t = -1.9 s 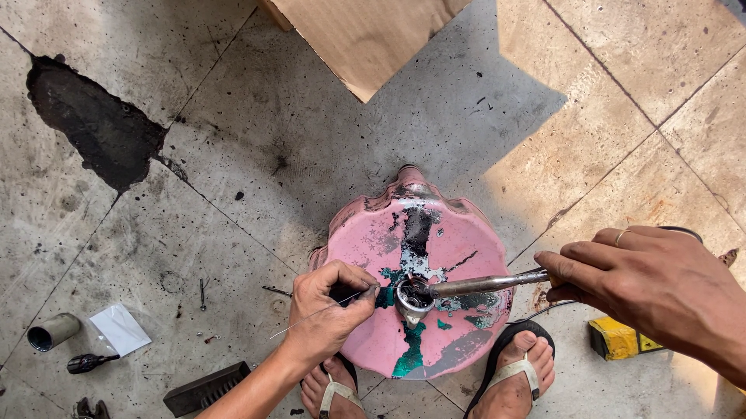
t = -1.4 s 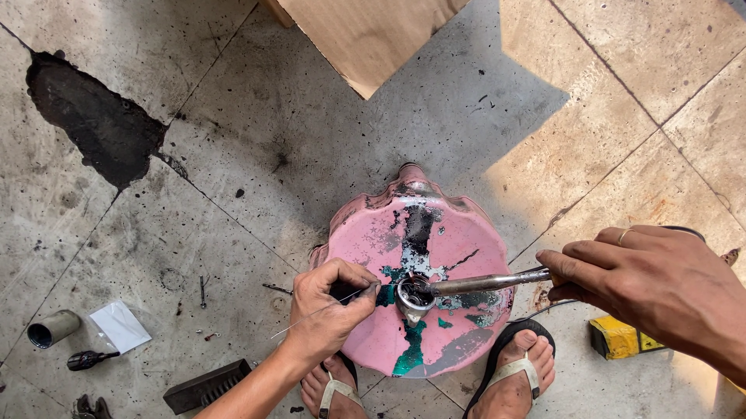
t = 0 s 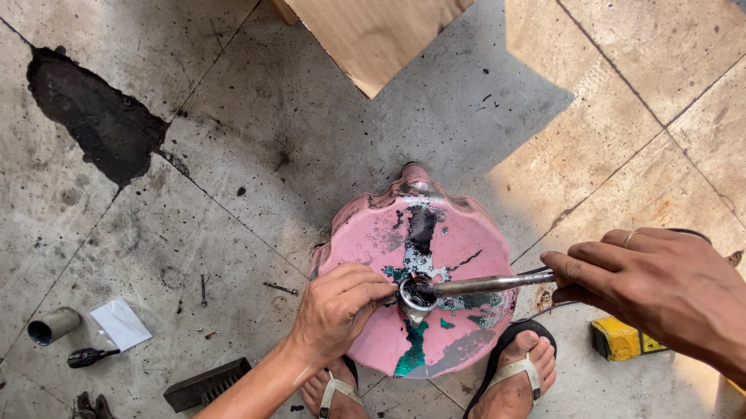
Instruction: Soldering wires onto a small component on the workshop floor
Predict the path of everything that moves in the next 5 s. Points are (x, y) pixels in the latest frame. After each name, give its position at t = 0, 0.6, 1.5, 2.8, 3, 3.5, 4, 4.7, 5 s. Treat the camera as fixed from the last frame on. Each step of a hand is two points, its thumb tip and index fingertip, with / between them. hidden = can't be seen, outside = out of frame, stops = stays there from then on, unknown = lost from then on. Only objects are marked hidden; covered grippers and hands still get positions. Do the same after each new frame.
thin solder wire: (347, 320) (348, 346) (361, 352) (372, 346) hidden hidden hidden hidden hidden
left hand: (380, 298)/(390, 290) (383, 306)/(389, 292) (391, 297)/(394, 287) (400, 302)/(398, 289) stops
right hand: (569, 306)/(551, 259) (566, 306)/(551, 258) (561, 303)/(568, 268) (555, 308)/(581, 281) (561, 311)/(564, 268) (584, 283)/(546, 248) (585, 280)/(544, 250) (580, 277)/(540, 250) (577, 276)/(540, 249)

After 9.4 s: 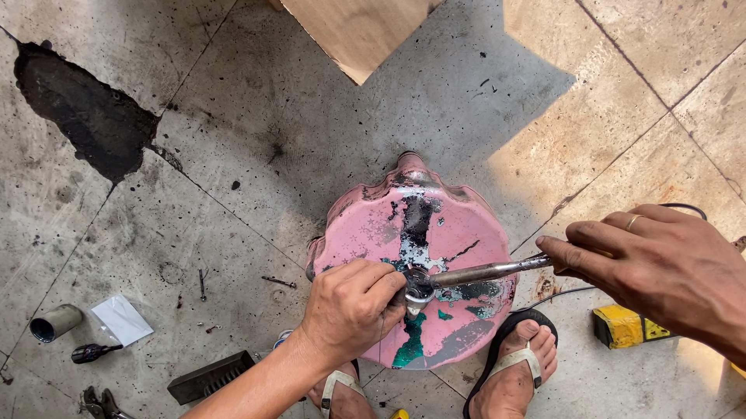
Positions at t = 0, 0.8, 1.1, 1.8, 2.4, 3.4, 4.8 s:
thin solder wire: (381, 335) (392, 334) (399, 335) (407, 333) (421, 324) (422, 318) hidden
left hand: (396, 293)/(400, 280) (397, 293)/(397, 283) (400, 291)/(395, 286) (399, 291)/(391, 295) (399, 292)/(392, 294) (400, 291)/(391, 293) (404, 287)/(397, 291)

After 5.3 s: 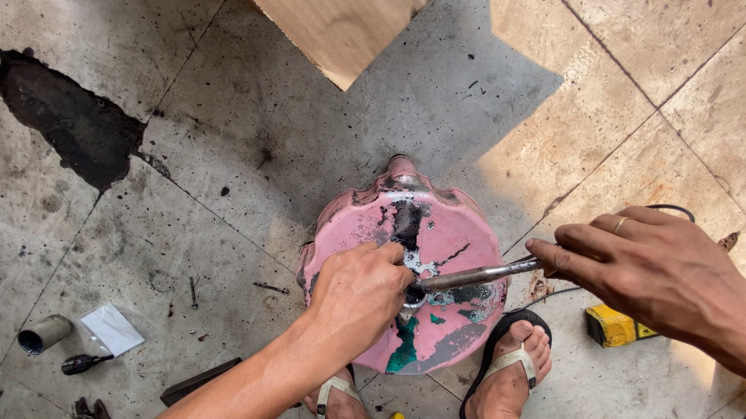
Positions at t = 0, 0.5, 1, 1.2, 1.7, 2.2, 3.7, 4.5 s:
left hand: (400, 287)/(394, 290) (398, 283)/(394, 289) (400, 281)/(393, 289) (399, 283)/(392, 289) (386, 267)/(390, 262) (358, 297)/(348, 280) (356, 288)/(368, 279) (369, 287)/(366, 283)

